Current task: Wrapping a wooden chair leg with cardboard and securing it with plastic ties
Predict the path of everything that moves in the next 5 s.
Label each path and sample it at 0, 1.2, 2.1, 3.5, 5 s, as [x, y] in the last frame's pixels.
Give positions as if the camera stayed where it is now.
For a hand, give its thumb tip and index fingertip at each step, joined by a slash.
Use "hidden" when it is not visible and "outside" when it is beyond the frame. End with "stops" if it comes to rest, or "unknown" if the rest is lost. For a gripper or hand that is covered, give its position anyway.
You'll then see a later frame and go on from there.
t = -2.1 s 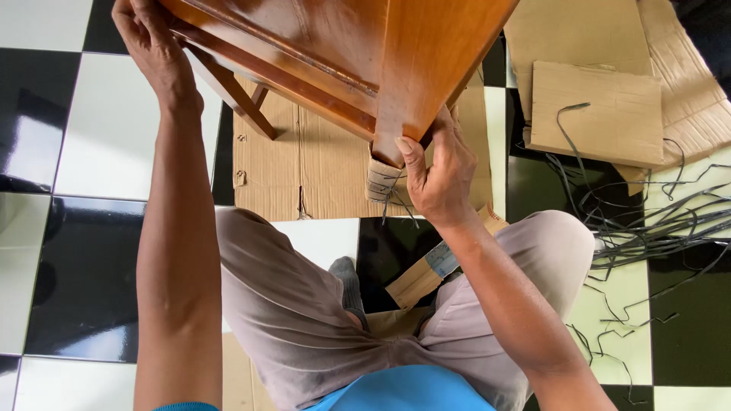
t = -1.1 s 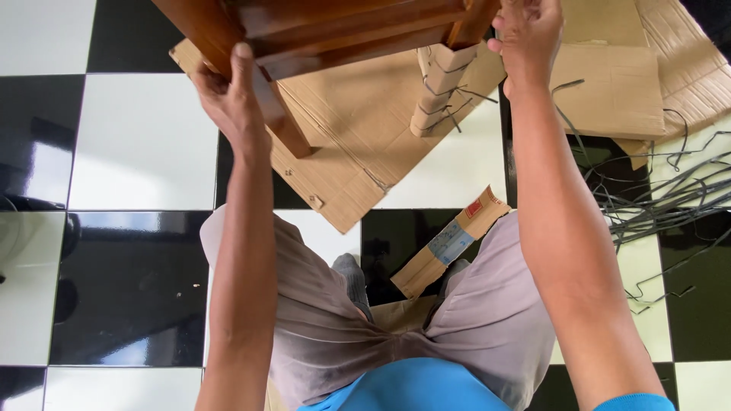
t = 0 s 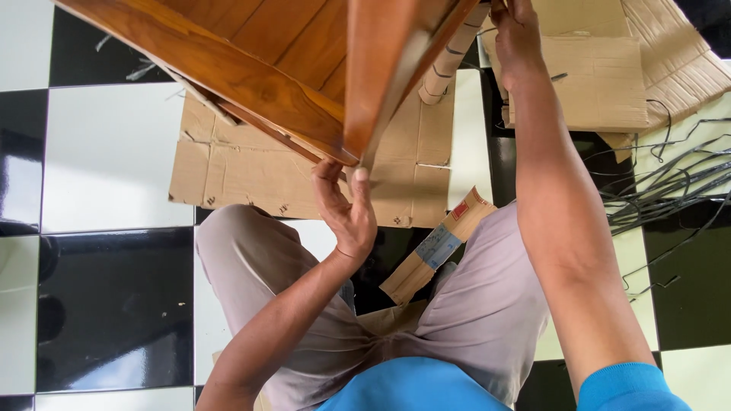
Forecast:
wooden chair: [286, 63] [302, 56] stops
narrow cardboard strip: [437, 245] [440, 221] [375, 177] [399, 161] [400, 165]
left hand: [362, 172]/[342, 156] [409, 199]/[385, 193] [373, 189]/[359, 172] [417, 164]/[396, 142] [418, 178]/[387, 138]
right hand: [499, 8]/outside [443, 206]/[446, 208] [385, 178]/[395, 151] [391, 183]/[405, 143] [379, 180]/[426, 148]

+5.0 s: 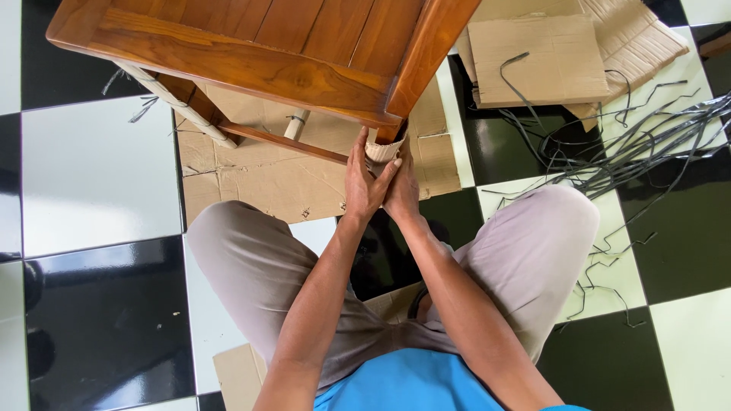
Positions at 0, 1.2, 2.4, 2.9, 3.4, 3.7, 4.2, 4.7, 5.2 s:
narrow cardboard strip: [383, 153] [361, 161] stops
black plastic tie: hidden [546, 294] [546, 294] [546, 294] [546, 294] [560, 299] [512, 216] [434, 220] [427, 214]
left hand: [402, 163]/[367, 127] [448, 244]/[443, 236] [438, 226]/[439, 227] [435, 233]/[429, 223] [443, 242]/[440, 233] [444, 240]/[441, 232] [444, 229]/[440, 224] [427, 211]/[429, 210] [427, 213]/[427, 212]
right hand: [364, 171]/[407, 134] [461, 245]/[473, 241] [443, 247]/[438, 239] [473, 253]/[479, 252] [531, 276]/[550, 277] [533, 280]/[547, 287] [494, 233]/[507, 214] [423, 246]/[419, 241] [438, 209]/[431, 213]

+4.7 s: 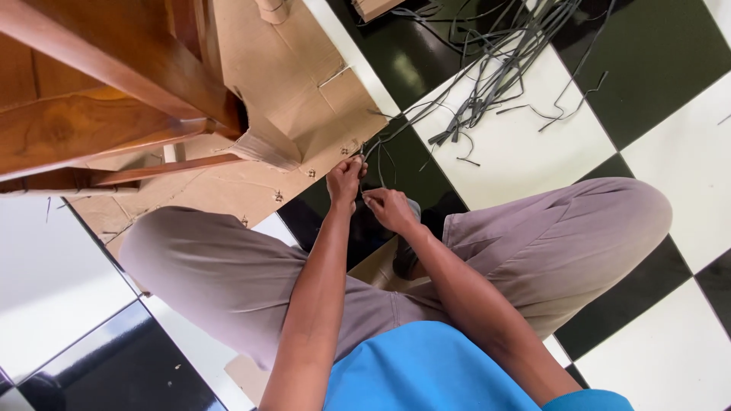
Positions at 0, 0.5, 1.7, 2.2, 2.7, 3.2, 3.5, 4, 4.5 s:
narrow cardboard strip: [265, 142] [265, 142] [265, 142] [265, 142] [247, 138] [250, 137] [247, 135] [242, 145] [236, 152]
black plastic tie: [371, 166] [359, 164] [303, 157] [286, 161] [255, 104] [229, 120] [235, 119] [208, 137] [195, 142]
left hand: [358, 161]/[361, 158] [355, 165]/[357, 163] [293, 162]/[299, 157] [258, 161]/[256, 164] [259, 135]/[184, 138] [257, 140]/[251, 119] [261, 140]/[245, 120] [240, 171]/[199, 128] [179, 156]/[177, 149]
right hand: [367, 199]/[362, 196] [362, 157]/[360, 162] [304, 157]/[300, 158] [309, 158]/[311, 166] [258, 108]/[260, 110] [215, 160]/[213, 118] [204, 163]/[217, 126] [207, 154]/[215, 121] [209, 154]/[210, 121]

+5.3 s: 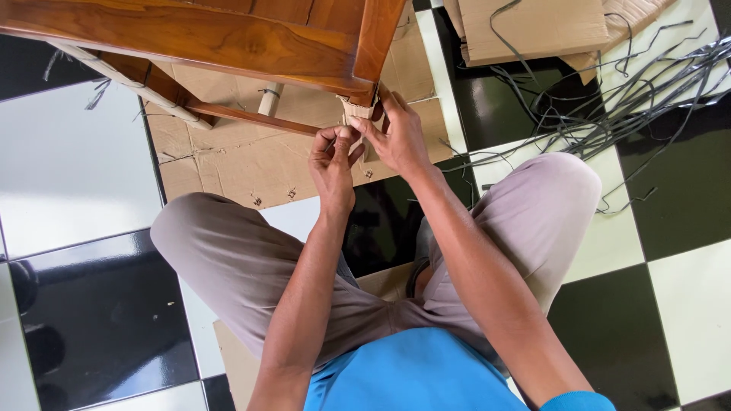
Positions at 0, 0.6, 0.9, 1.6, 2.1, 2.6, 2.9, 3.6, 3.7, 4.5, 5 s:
black plastic tie: [348, 119] [363, 124] [364, 135] [356, 132] [352, 134] [360, 130] [362, 134] [359, 130] [355, 130] [353, 125] [359, 128]
left hand: [344, 128]/[347, 132] [357, 129]/[359, 134] [362, 135]/[362, 138] [368, 141]/[368, 140] [360, 139]/[354, 125] [357, 127]/[359, 132] [360, 134]/[362, 141] [346, 126]/[355, 132] [329, 122]/[353, 128] [353, 133]/[354, 126] [350, 131]/[346, 131]
right hand: [354, 116]/[375, 77] [374, 127]/[372, 114] [369, 152]/[366, 153] [359, 129]/[360, 131] [356, 126]/[356, 137] [370, 138]/[365, 137] [374, 139]/[366, 134] [369, 132]/[366, 136] [368, 133]/[365, 136] [364, 137]/[356, 132] [373, 131]/[372, 128]

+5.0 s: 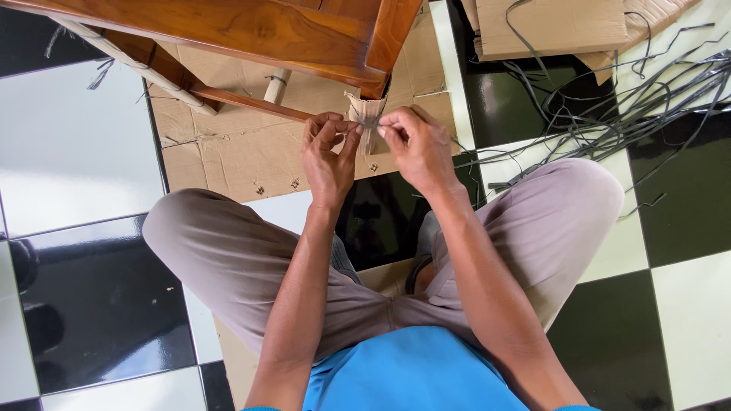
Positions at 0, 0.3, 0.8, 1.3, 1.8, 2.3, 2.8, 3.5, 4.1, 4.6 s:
black plastic tie: [369, 123] [373, 114] [375, 113] [372, 112] [368, 119] [371, 120] [372, 116] stops
left hand: [360, 126]/[355, 125] [352, 119]/[352, 119] [357, 138]/[358, 139] [351, 135]/[351, 137] [364, 145]/[364, 146] [357, 130]/[374, 118] [367, 120]/[370, 118] [363, 120]/[368, 119] stops
right hand: [383, 127]/[382, 124] [400, 104]/[398, 107] [394, 104]/[392, 105] [392, 118]/[390, 116] [379, 126]/[368, 121] [377, 125]/[371, 122] [377, 123]/[375, 118] [378, 119]/[373, 113] [374, 124]/[370, 120] [373, 123]/[368, 120]

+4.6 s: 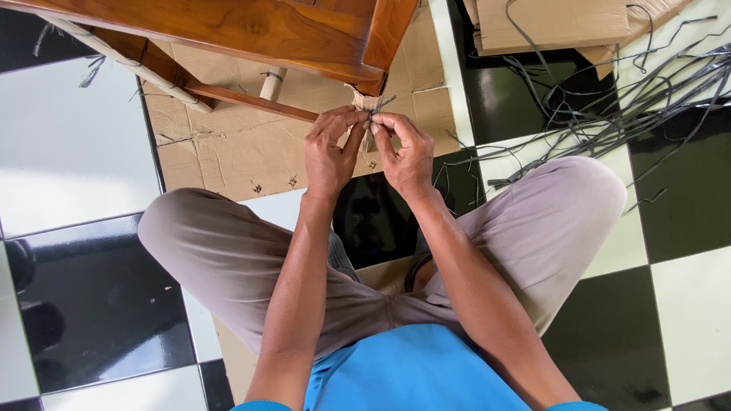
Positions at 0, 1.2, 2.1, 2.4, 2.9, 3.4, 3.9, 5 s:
narrow cardboard strip: [367, 107] [367, 107] [368, 111] [368, 111] [367, 112] [366, 116] [365, 129] [365, 129]
black plastic tie: hidden hidden hidden hidden hidden hidden [420, 202] [441, 194]
left hand: [365, 121]/[367, 117] [363, 113]/[362, 115] [377, 120]/[377, 121] [378, 122]/[379, 123] [378, 122]/[378, 122] [376, 124]/[377, 134] [401, 162]/[401, 169] [433, 178]/[435, 184]
right hand: [376, 123]/[372, 120] [381, 130]/[389, 135] [383, 142]/[384, 150] [379, 147]/[379, 153] [376, 154]/[375, 161] [383, 178]/[389, 185] [420, 206]/[423, 208] [449, 182]/[445, 179]

